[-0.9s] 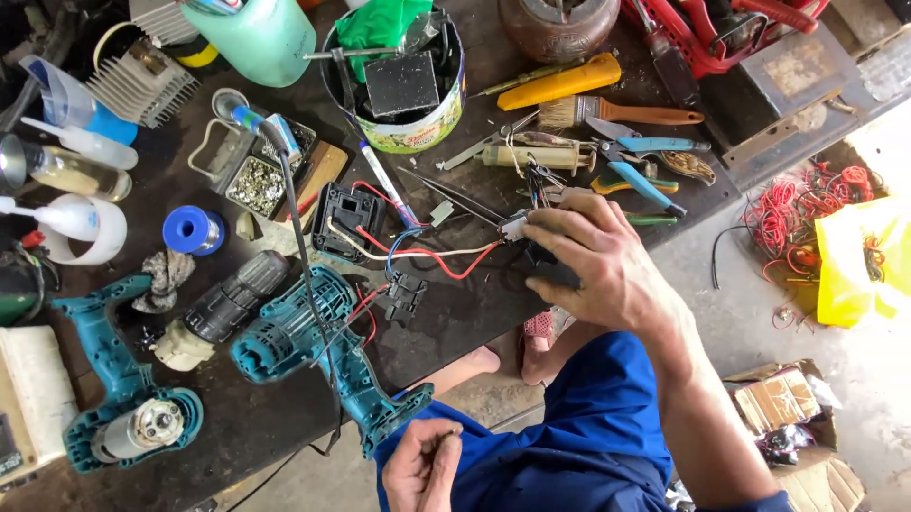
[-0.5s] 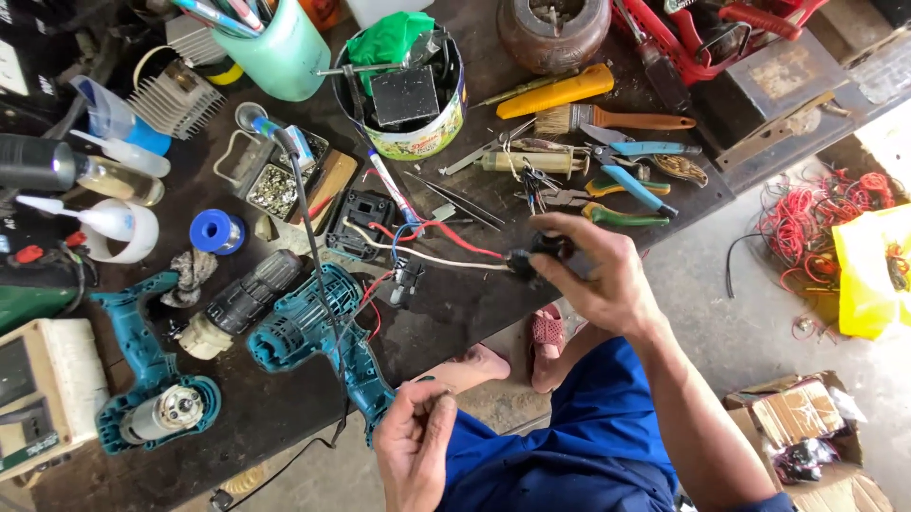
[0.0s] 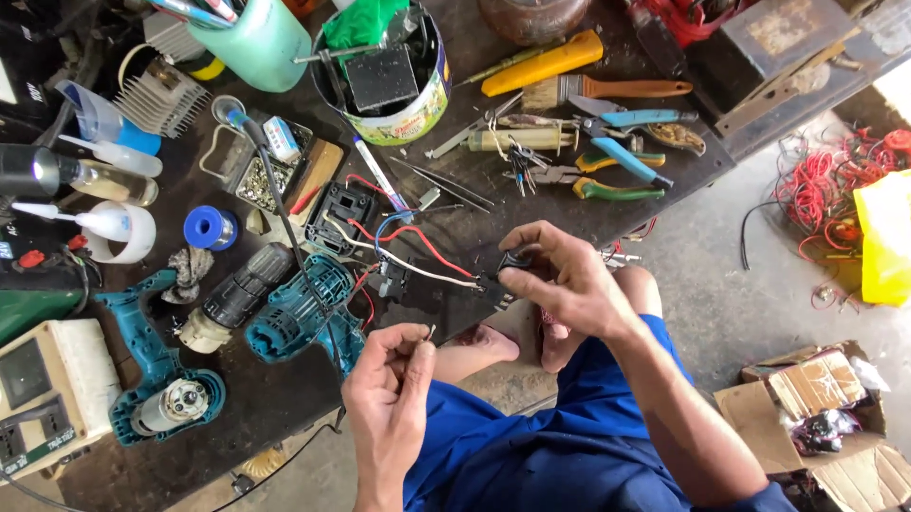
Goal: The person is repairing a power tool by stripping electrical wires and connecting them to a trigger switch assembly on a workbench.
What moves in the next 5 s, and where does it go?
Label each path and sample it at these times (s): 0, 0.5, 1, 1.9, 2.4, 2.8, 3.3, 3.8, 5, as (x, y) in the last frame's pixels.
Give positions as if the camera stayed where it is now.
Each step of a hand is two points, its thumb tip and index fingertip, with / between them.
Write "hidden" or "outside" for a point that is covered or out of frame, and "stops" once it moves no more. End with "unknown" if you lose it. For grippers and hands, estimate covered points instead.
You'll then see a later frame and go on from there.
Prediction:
black trigger switch assembly with red and white wires: (501, 284) (482, 315) (457, 349) (451, 174) (471, 201) (464, 311) (456, 316) stops
short thin red wire: (430, 334) (422, 357) hidden hidden hidden hidden (424, 368) (472, 402) (430, 447)
left hand: (427, 349)/(427, 333) (421, 376)/(422, 358) (458, 374)/(466, 340) (451, 193)/(448, 216) (459, 221)/(458, 243) (447, 329)/(443, 308) (436, 379)/(417, 355) (443, 396)/(433, 370) (399, 442)/(405, 429)
right hand: (504, 277)/(505, 253) (492, 304)/(498, 291) (494, 333)/(495, 328) (467, 195)/(464, 159) (487, 231)/(498, 175) (472, 346)/(485, 281) (474, 358)/(484, 295) (513, 396)/(494, 381) (440, 288)/(434, 286)

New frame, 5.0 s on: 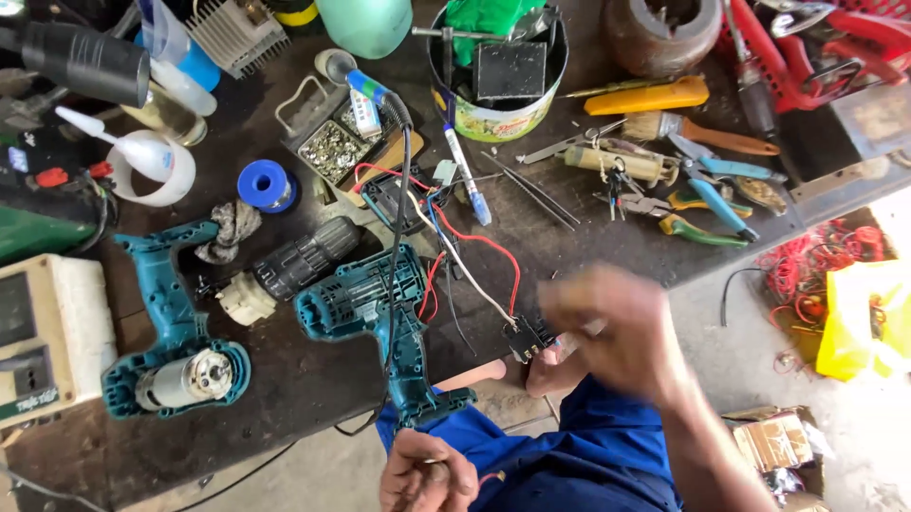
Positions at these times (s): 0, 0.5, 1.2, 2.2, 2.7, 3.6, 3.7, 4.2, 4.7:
short thin red wire: (470, 472) (482, 456) (578, 422) (559, 442) (497, 415) (512, 397) (512, 393) (524, 399) hidden
left hand: (436, 463)/(442, 449) (455, 440)/(460, 431) (547, 425)/(543, 413) (541, 434)/(548, 439) (504, 419)/(508, 414) (520, 406)/(513, 392) (522, 405)/(514, 391) (525, 407)/(522, 403) (416, 485)/(422, 481)
right hand: (546, 311)/(537, 308) (470, 175)/(466, 187) (608, 430)/(589, 435) (581, 432)/(573, 433) (606, 425)/(601, 424) (588, 278)/(576, 245) (591, 272)/(574, 262) (597, 276)/(597, 250) (459, 194)/(469, 144)

